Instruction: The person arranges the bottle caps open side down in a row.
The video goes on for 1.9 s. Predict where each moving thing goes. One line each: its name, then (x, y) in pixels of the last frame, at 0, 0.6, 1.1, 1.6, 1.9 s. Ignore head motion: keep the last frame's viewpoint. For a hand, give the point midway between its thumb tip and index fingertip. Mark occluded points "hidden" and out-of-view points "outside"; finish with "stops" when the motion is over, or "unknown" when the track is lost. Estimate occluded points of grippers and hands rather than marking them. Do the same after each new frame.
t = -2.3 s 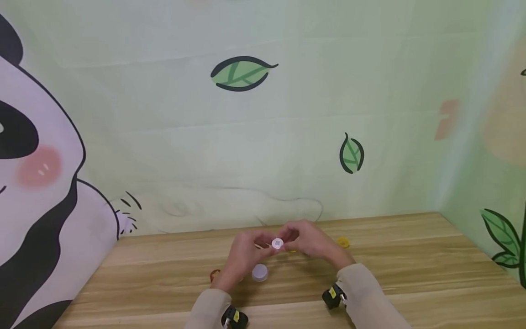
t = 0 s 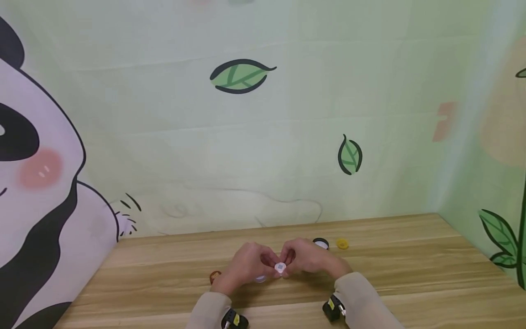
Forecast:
left hand: (276, 261) (276, 261) (276, 259) (276, 246) (276, 239)
right hand: (279, 261) (279, 261) (279, 259) (281, 238) (283, 230)

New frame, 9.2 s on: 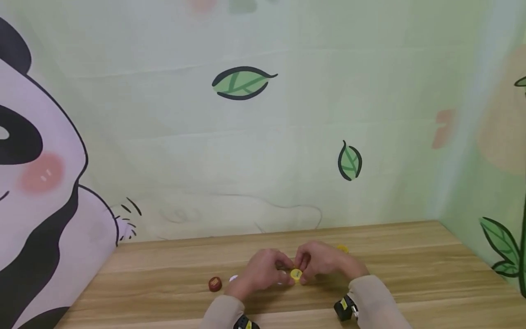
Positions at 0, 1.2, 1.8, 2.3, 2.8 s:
left hand: (289, 266) (297, 244) stops
right hand: (294, 266) (299, 238) (300, 242) (302, 247) (301, 246)

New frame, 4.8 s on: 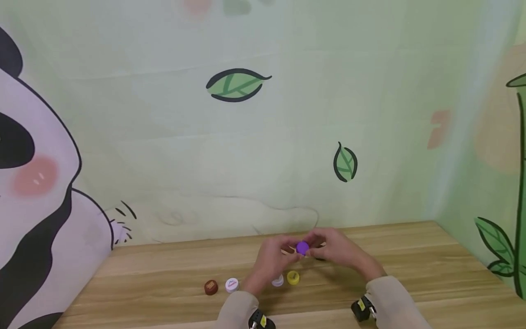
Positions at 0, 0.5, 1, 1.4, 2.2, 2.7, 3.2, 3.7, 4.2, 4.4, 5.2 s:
purple bottle cap: (302, 248) (306, 253) (308, 259) (308, 263) (309, 270) (309, 272) stops
left hand: (297, 242) (299, 248) (301, 253) (301, 258) (301, 264) (301, 265) (302, 267) (303, 265) (302, 251) (303, 247) (310, 238)
right hand: (298, 242) (301, 248) (303, 254) (303, 258) (304, 264) (305, 265) (306, 266) (307, 264) (306, 250) (305, 244) (312, 238)

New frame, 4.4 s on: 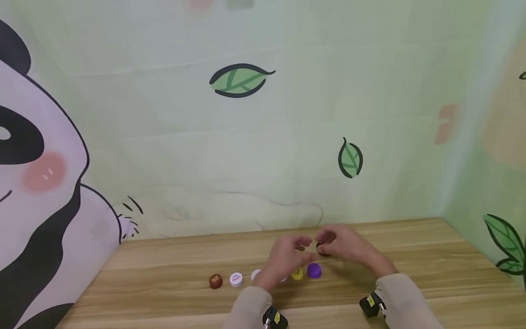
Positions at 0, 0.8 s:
left hand: (307, 242) (314, 234)

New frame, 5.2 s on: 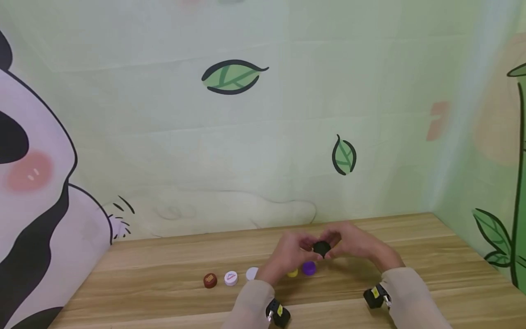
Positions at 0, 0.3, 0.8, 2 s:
black bottle cap with white liner: (321, 248) (323, 252) (325, 259) (325, 263)
left hand: (313, 244) (314, 248) (315, 254) (316, 257)
right hand: (314, 244) (316, 249) (319, 254) (321, 257)

